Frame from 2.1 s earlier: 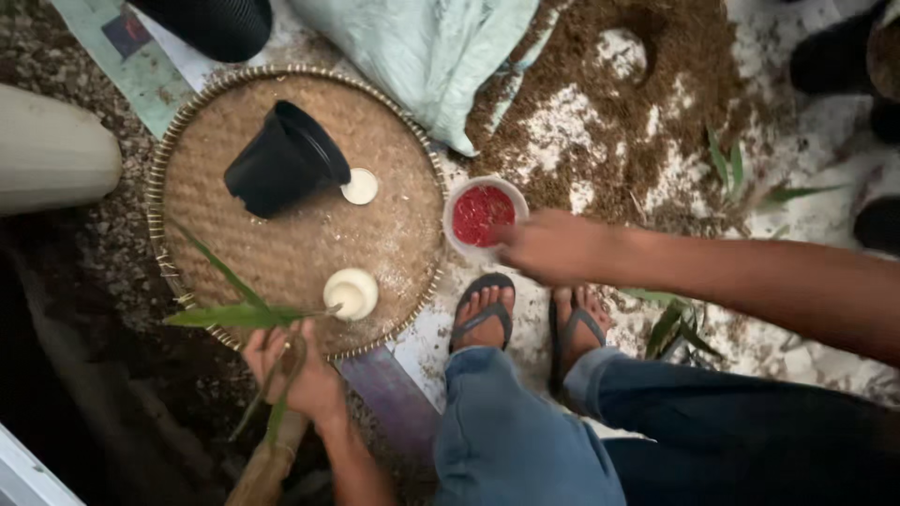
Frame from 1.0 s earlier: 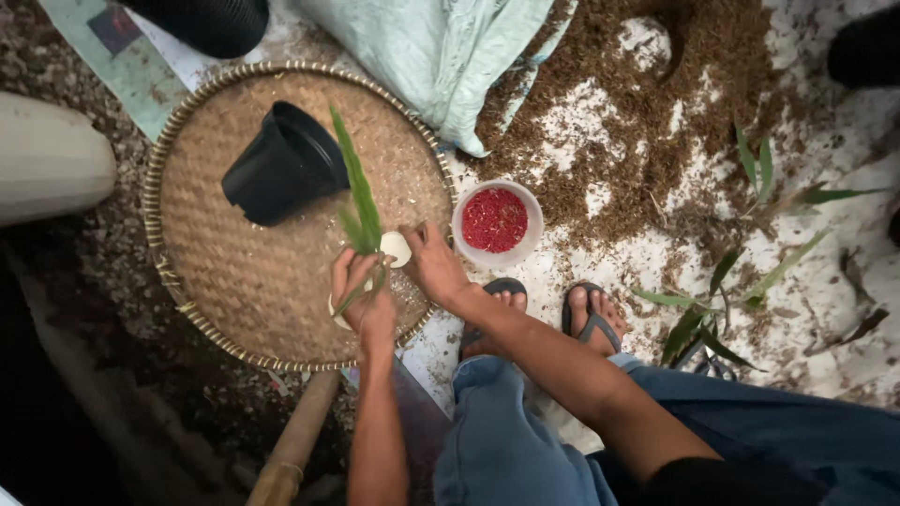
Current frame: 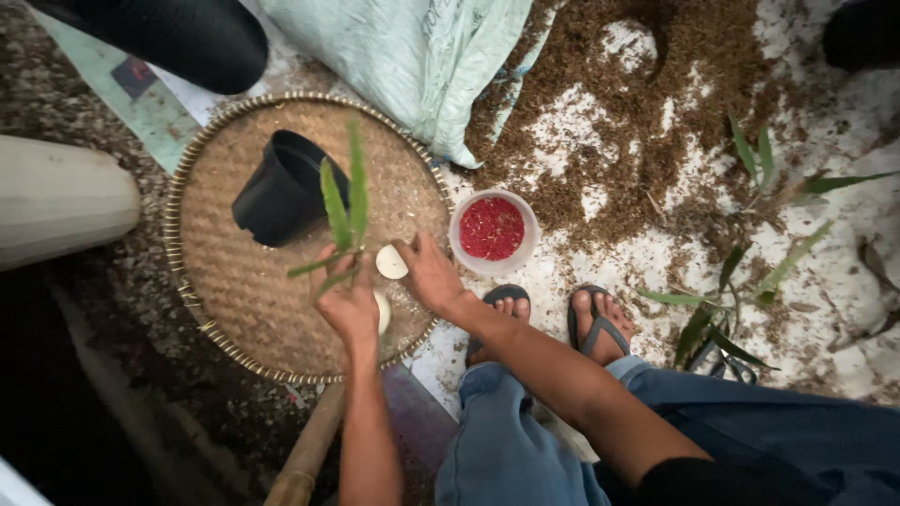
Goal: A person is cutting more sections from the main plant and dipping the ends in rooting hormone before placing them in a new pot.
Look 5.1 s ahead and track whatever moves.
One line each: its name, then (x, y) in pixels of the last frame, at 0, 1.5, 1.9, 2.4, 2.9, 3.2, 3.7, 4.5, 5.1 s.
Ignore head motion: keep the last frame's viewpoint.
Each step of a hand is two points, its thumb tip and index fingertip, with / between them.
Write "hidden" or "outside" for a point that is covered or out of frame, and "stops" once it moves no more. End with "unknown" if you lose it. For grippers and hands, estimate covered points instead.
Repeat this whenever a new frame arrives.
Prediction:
small white round lid with rooting powder: (392, 261) (395, 254) (397, 259) (401, 254) (410, 253) (393, 263) (397, 249) (421, 258) (421, 258)
stem cutting with long narrow green leaves: (345, 242) (474, 305) (453, 283) (488, 291) (367, 285) (287, 295) (323, 256) (426, 185) (460, 181)
small leafy plant with root ball: (771, 194) (771, 194) (771, 194) (771, 194) (771, 194) (771, 194) (771, 194) (771, 194) (789, 195)
left hand: (372, 260)/(347, 254) (357, 303)/(375, 287) (358, 286)/(373, 274) (359, 287)/(378, 273) (332, 294)/(320, 288) (311, 290)/(293, 279) (345, 257)/(331, 253) (391, 208)/(386, 211) (383, 236)/(382, 237)
right hand: (406, 287)/(395, 251) (388, 291)/(402, 232) (387, 297)/(406, 243) (389, 293)/(412, 239) (403, 287)/(426, 234) (396, 291)/(403, 246) (398, 277)/(403, 236) (818, 255)/(827, 240) (799, 225)/(770, 231)

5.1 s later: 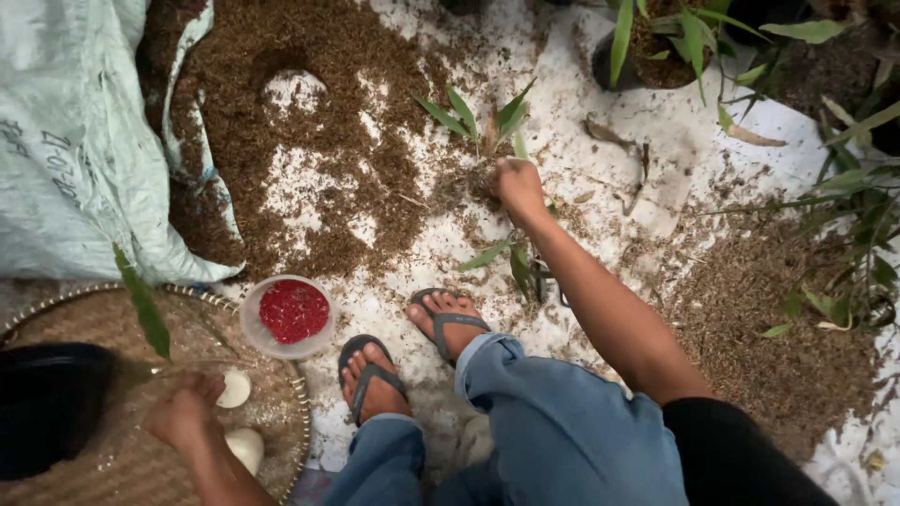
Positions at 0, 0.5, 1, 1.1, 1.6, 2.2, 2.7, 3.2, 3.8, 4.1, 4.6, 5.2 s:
small leafy plant with root ball: (487, 145) (406, 196) (398, 230) (413, 221) (371, 236) (334, 240) (336, 215) (359, 202) (351, 195) stops
stem cutting with broad pale green leaf: (509, 242) (509, 242) (509, 242) (509, 242) (509, 242) (509, 242) (509, 242) (530, 232) (426, 213) (321, 275) (227, 350) (161, 426)
left hand: (200, 383)/(201, 384) (308, 294)/(293, 288) (389, 262)/(389, 255) (391, 300)/(394, 293) (396, 268)/(384, 251) (360, 264)/(365, 250) (351, 238)/(351, 231) (363, 249)/(364, 235) (398, 252)/(403, 229) (328, 295)/(314, 292) (235, 372)/(214, 372) (128, 492)/(109, 483)
right hand: (501, 167)/(490, 182) (427, 227)/(433, 212) (406, 262)/(410, 242) (428, 254)/(432, 235) (390, 296)/(383, 255) (420, 280)/(416, 274) (521, 228)/(519, 221) (536, 253)/(533, 247) (452, 229)/(442, 217) (335, 291)/(331, 278) (258, 356)/(247, 352) (201, 422)/(187, 419)

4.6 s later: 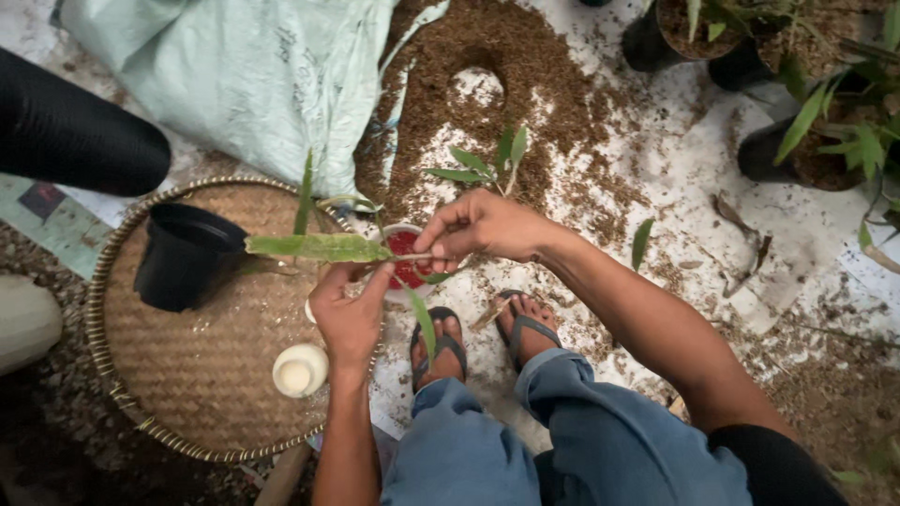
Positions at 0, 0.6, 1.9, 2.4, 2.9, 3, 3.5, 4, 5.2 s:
stem cutting with broad pale green leaf: (390, 256) (287, 310) (254, 328) (284, 320) (277, 342) (273, 342) (243, 292) (317, 211) (297, 174)
short stem cutting with dark green leaves: (637, 260) (637, 260) (637, 260) (637, 260) (637, 260) (637, 260) (637, 260) (637, 260) (437, 214)
left hand: (389, 276)/(377, 268) (288, 332)/(278, 319) (260, 349)/(249, 346) (298, 327)/(302, 326) (281, 368)/(273, 361) (289, 365)/(281, 358) (304, 354)/(315, 358) (335, 261)/(310, 253) (379, 283)/(392, 280)
right hand: (434, 260)/(421, 257) (340, 308)/(329, 302) (381, 302)/(373, 297) (313, 315)/(307, 311) (314, 337)/(321, 336) (309, 340)/(318, 340) (303, 315)/(296, 311) (393, 283)/(373, 269) (445, 249)/(438, 254)

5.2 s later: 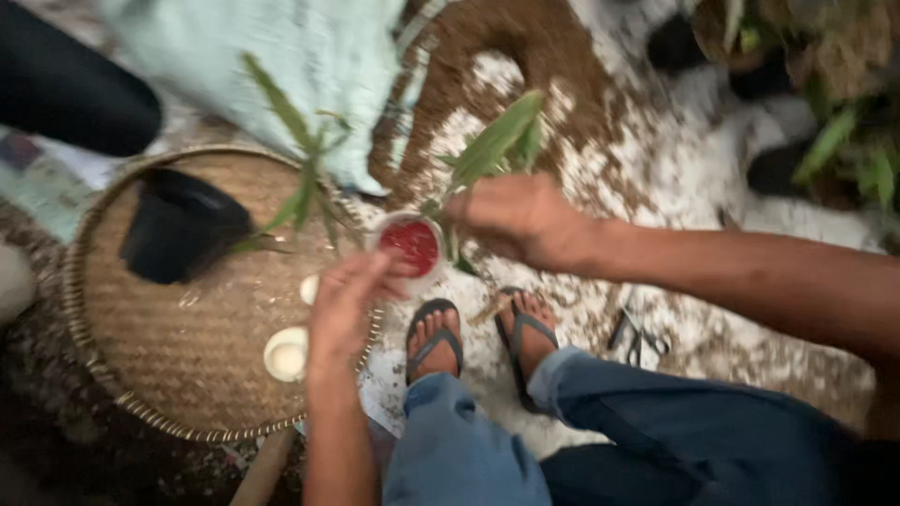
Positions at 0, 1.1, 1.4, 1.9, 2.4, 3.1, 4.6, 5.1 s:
black plastic plant pot: (183, 226) (183, 226) (183, 226) (183, 226) (183, 226) (183, 226) (183, 226) (220, 233)
stem cutting with long narrow green leaves: (295, 218) (295, 218) (295, 218) (295, 218) (281, 214) (427, 77) (600, 162) (630, 161)
stem cutting with broad pale green leaf: (312, 152) (312, 152) (312, 152) (312, 152) (312, 152) (451, 76) (603, 189) (637, 195)
short stem cutting with dark green leaves: (457, 197) (283, 287) (290, 290) (246, 173) (316, 171) outside (657, 192) (658, 223)
left hand: (384, 264)/(397, 262) (279, 324)/(274, 307) (262, 335)/(255, 322) (309, 276)/(300, 266) (304, 237)/(307, 231) (465, 103)/(477, 110) (597, 192)/(590, 185) (227, 201)/(193, 216)
right hand: (463, 236)/(454, 240) (299, 296)/(284, 289) (306, 303)/(288, 299) (277, 183)/(259, 148) (333, 179)/(344, 158) outside (626, 210)/(635, 205) (613, 271)/(612, 269)

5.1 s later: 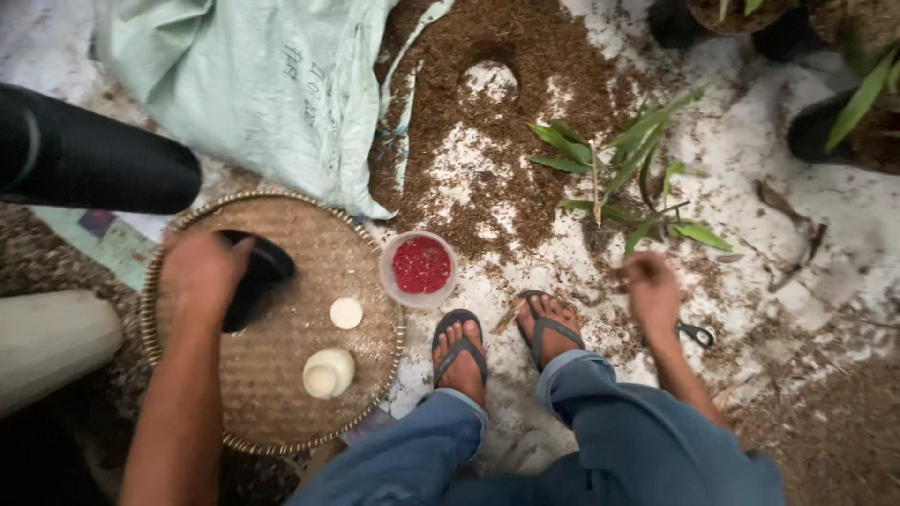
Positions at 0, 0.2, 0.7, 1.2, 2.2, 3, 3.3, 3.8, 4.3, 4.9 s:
black plastic plant pot: (253, 277) (245, 276) (414, 228) (468, 181) (462, 181) (462, 181) (466, 180) (457, 139) (452, 141) (451, 144)
pale green woven sack: (253, 87) (253, 87) (253, 87) (253, 87) (241, 43) (260, 18) stops
left hand: (250, 251)/(225, 267) (220, 280)/(206, 291) (371, 230)/(358, 215) (426, 183)/(425, 163) (269, 85)/(256, 57) (428, 113)/(414, 134) (449, 147)/(446, 129) (423, 126)/(426, 93) (414, 139)/(418, 110) (463, 192)/(473, 182)
right hand: (625, 272)/(624, 269) (550, 278)/(553, 275) (488, 157)/(485, 166) (427, 55)/(449, 5) (323, 94)/(309, 82) (420, 84)/(433, 9) (445, 120)/(428, 68) (451, 96)/(447, 33) (496, 86)/(500, 44) (494, 112)/(492, 80)

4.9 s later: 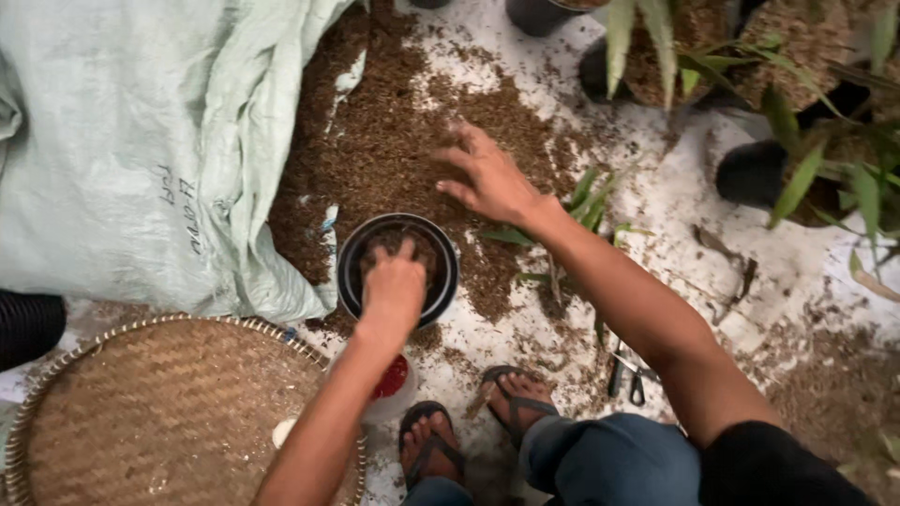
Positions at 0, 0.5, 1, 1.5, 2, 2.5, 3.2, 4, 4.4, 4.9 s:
black plastic plant pot: (398, 270) (398, 270) (394, 271) (391, 268) (391, 263) (401, 267) (399, 246) (421, 276) (403, 267) (403, 267)
small leafy plant with root ball: (541, 242) (541, 242) (541, 242) (541, 242) (541, 242) (541, 242) (541, 242) (541, 242) (548, 247) (569, 235)
left hand: (413, 289)/(422, 272) (401, 283)/(406, 275) (344, 274)/(367, 258) (337, 255)/(340, 227) (339, 251)/(340, 227) (350, 262)/(340, 230) (385, 265)/(386, 262) (447, 284)/(432, 277) (574, 291)/(554, 284) (582, 270)/(575, 254)
right hand: (437, 202)/(428, 167) (429, 220)/(393, 193) (422, 268)/(386, 237) (384, 296)/(386, 280) (369, 256)/(379, 255) (391, 295)/(398, 286) (400, 252)/(376, 233) (536, 382)/(520, 374) (679, 363)/(686, 356) (661, 293)/(664, 281)

